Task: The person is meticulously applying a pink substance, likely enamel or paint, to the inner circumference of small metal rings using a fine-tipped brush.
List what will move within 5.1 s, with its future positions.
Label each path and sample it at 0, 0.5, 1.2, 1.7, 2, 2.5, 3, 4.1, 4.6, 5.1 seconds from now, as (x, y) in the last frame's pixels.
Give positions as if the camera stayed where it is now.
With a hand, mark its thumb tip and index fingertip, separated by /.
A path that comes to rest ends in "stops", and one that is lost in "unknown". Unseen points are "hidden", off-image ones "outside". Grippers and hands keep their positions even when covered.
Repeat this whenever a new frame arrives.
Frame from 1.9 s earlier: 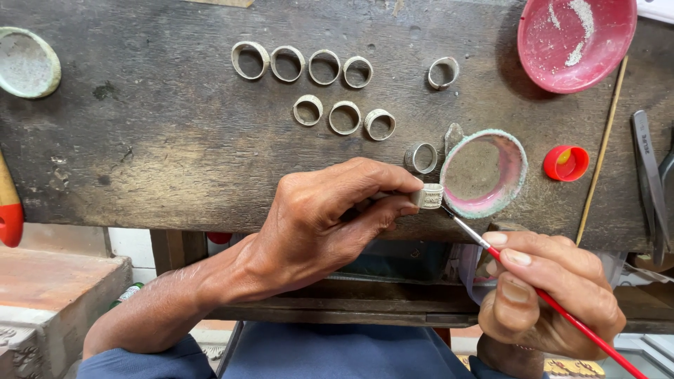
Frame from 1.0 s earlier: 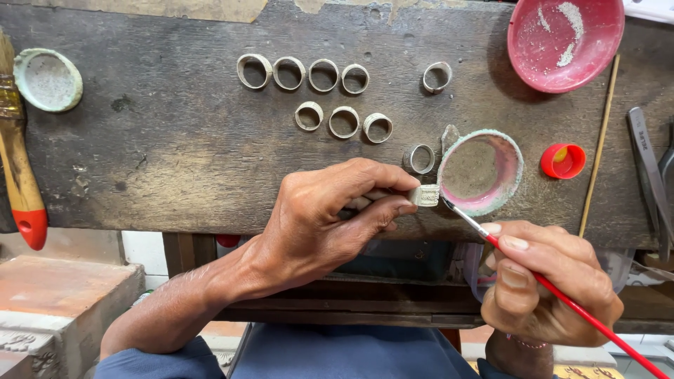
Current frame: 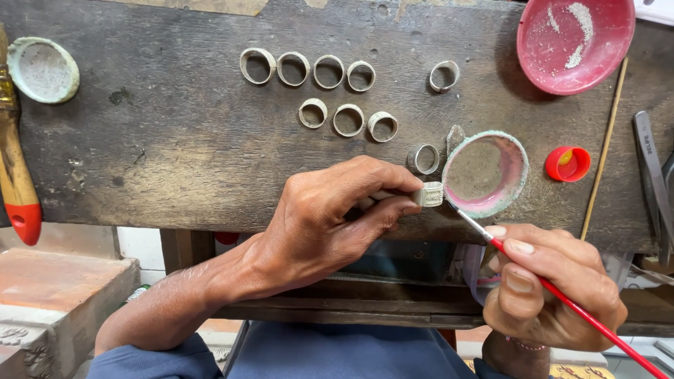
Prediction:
thin red-handled paintbrush: (553, 288) (577, 253) (565, 251) (563, 251) (568, 253) (558, 282) (549, 286) (545, 285) (565, 264) (570, 254)
right hand: (528, 262)/(523, 251) (542, 226)/(540, 219) (527, 223)/(526, 215) (524, 222)/(523, 217) (540, 234)/(539, 226) (528, 255)/(527, 251) (518, 257)/(517, 248) (521, 261)/(519, 252) (544, 246)/(545, 239) (527, 223)/(529, 216)

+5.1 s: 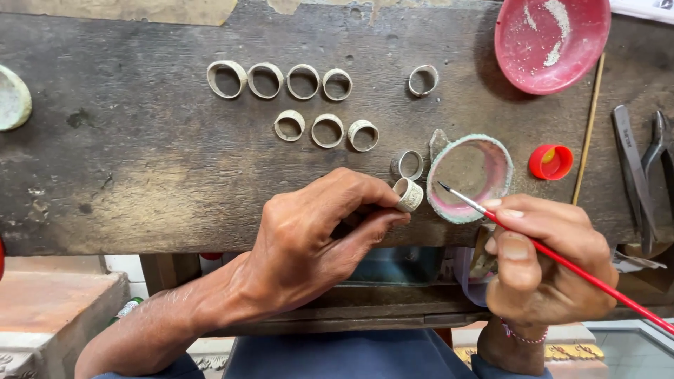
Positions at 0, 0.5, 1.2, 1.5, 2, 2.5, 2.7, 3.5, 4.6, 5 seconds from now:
thin red-handled paintbrush: (556, 257) (548, 255) (544, 285) (534, 291) (529, 292) (532, 293) (545, 289) (546, 286) (554, 256) (548, 254)
right hand: (512, 227)/(514, 219) (506, 223)/(504, 217) (516, 259)/(516, 254) (503, 256)/(502, 255) (496, 262)/(495, 255) (506, 265)/(504, 262) (523, 270)/(527, 262) (511, 259)/(512, 250) (513, 224)/(514, 220) (507, 224)/(503, 217)

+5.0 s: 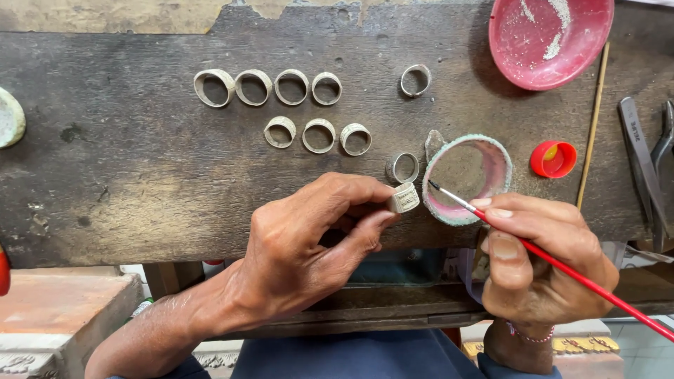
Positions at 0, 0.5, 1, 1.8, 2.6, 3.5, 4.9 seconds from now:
thin red-handled paintbrush: (549, 258) (558, 263) (547, 287) (542, 286) (544, 287) (559, 262) (544, 287)
right hand: (505, 227)/(502, 219) (525, 240)/(516, 230) (508, 261)/(510, 252) (504, 258)/(506, 251) (505, 257)/(508, 252) (517, 227)/(518, 225) (512, 257)/(515, 253)

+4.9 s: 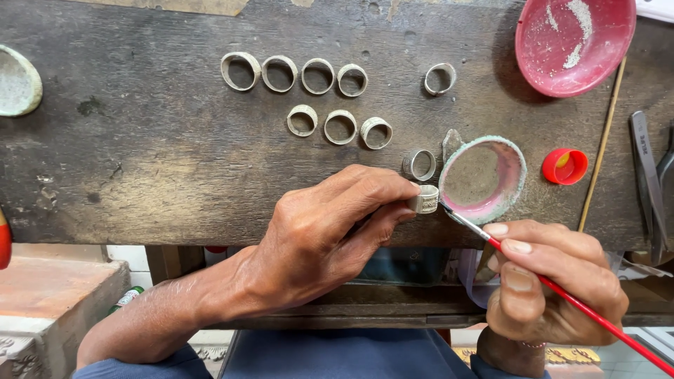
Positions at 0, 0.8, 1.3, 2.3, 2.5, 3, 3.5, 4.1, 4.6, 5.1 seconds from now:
thin red-handled paintbrush: (554, 287) (551, 286) (553, 289) (551, 289) (552, 289) (549, 289) (549, 289) (553, 290) (559, 285) (564, 265)
right hand: (524, 257)/(526, 254) (520, 256)/(521, 253) (524, 261)/(522, 254) (521, 262)/(517, 253) (523, 261)/(518, 255) (519, 261)/(519, 256) (520, 262)/(520, 257) (526, 263)/(524, 257) (539, 260)/(534, 259) (535, 233)/(531, 232)

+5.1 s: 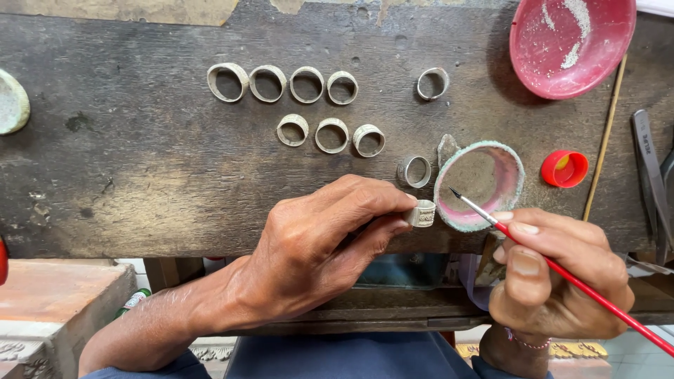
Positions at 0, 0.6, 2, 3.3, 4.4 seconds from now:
patterned silver ring: (422, 214) (422, 214) (423, 215) (422, 214) (438, 249)
thin red-handled paintbrush: (563, 273) (558, 269) (548, 299) (550, 299) (518, 292)
left hand: (399, 224)/(407, 208) (401, 223)/(408, 208) (401, 222)/(408, 209) (399, 222)/(407, 209) (416, 266)/(433, 243)
right hand: (534, 240)/(530, 239) (515, 234)/(513, 226) (518, 270)/(521, 267) (526, 272)/(528, 268) (480, 270)/(485, 253)

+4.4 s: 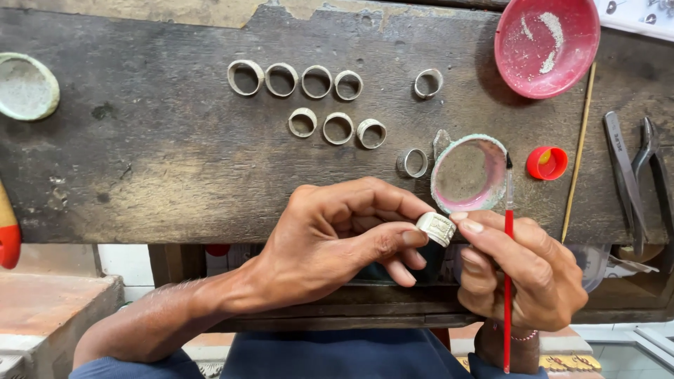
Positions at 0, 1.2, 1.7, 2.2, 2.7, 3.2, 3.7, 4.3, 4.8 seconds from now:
patterned silver ring: (436, 228) (438, 237) (435, 244) (432, 253) (420, 217) stops
thin red-handled paintbrush: (509, 267) (493, 267) (491, 269) (487, 268) (572, 268) (555, 235) (548, 233) (551, 231) (565, 275)
left hand: (417, 238)/(431, 221) (424, 245)/(434, 225) (421, 248)/(430, 225) (418, 259)/(426, 237) (402, 220)/(411, 202) (401, 215)/(412, 198) (403, 215)/(412, 197) (399, 214)/(412, 197) (407, 225)/(411, 204)
right hand: (474, 249)/(479, 234) (449, 256)/(461, 230) (447, 260)/(458, 233) (447, 266)/(451, 238) (561, 263)/(559, 199) (532, 218)/(524, 211) (522, 217)/(519, 209) (528, 218)/(523, 211) (541, 259)/(541, 250)

